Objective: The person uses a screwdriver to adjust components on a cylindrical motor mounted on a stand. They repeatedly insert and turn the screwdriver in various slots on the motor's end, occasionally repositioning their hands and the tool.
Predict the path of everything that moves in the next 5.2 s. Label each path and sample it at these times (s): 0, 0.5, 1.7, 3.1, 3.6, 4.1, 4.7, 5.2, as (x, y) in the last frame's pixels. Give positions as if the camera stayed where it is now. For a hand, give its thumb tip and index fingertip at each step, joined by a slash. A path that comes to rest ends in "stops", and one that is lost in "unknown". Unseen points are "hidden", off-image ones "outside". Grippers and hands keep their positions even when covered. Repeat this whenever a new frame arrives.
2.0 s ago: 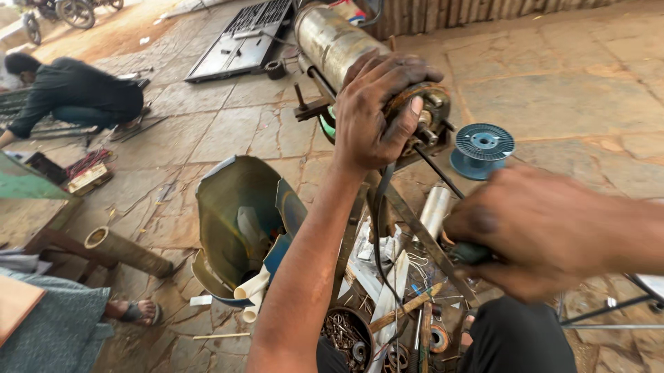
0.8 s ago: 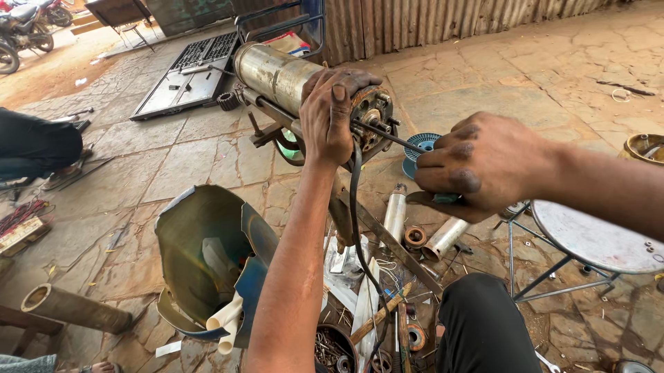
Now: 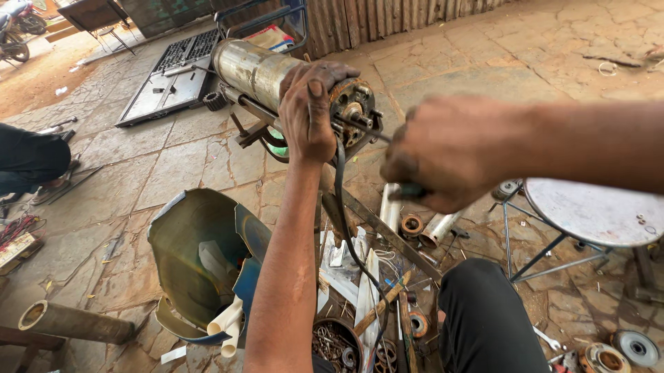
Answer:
green-handled screwdriver: (386, 143) (419, 190) (363, 4) hidden hidden (383, 314) (397, 352) (414, 339)
round tin of screws and washers: (335, 346) (335, 346) (335, 346) (335, 346) (335, 346) (335, 346) (311, 338) (216, 369)
left hand: (313, 85)/(354, 75) (319, 70)/(350, 59) (366, 9)/(357, 39) (353, 41)/(337, 44) (325, 234)/(326, 232) (282, 349)/(277, 339) outside outside
right hand: (396, 211)/(418, 192) (386, 211)/(407, 210) (403, 101)/(407, 95) (388, 96)/(396, 115) (370, 218)/(382, 213) (366, 321)/(380, 302) (394, 357)/(400, 336) (410, 347)/(415, 331)

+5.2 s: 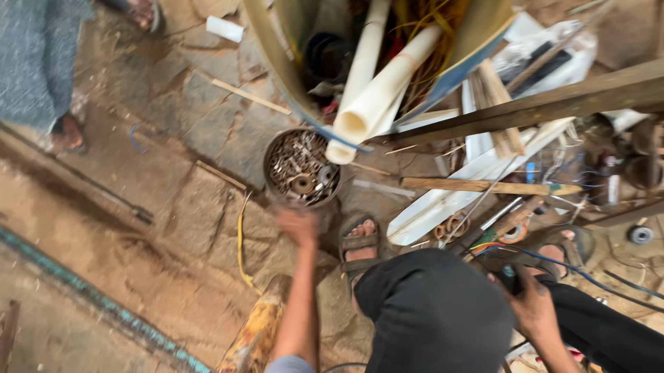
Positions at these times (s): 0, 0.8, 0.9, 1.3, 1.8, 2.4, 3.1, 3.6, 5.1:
green-handled screwdriver: (504, 278) (552, 287) (586, 304) hidden hidden hidden hidden hidden hidden
left hand: (307, 205)/(300, 207) (304, 187)/(314, 195) (276, 184)/(277, 208) unknown
right hand: (495, 282)/(510, 269) (534, 294)/(544, 285) (566, 311)/(570, 294) unknown

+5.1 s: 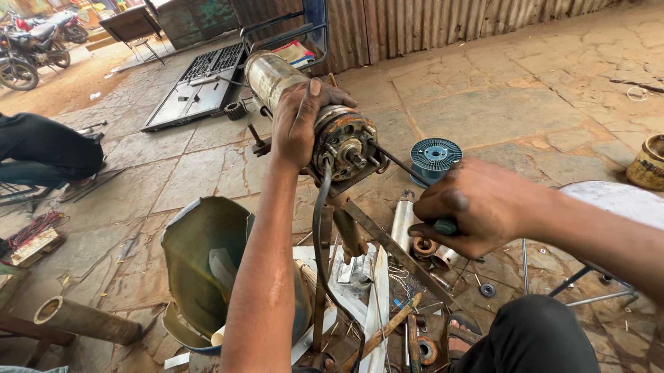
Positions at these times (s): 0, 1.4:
green-handled screwdriver: (420, 180) (443, 164)
left hand: (312, 83)/(351, 106) (334, 72)/(351, 91)
right hand: (423, 236)/(447, 226) (471, 146)/(481, 182)

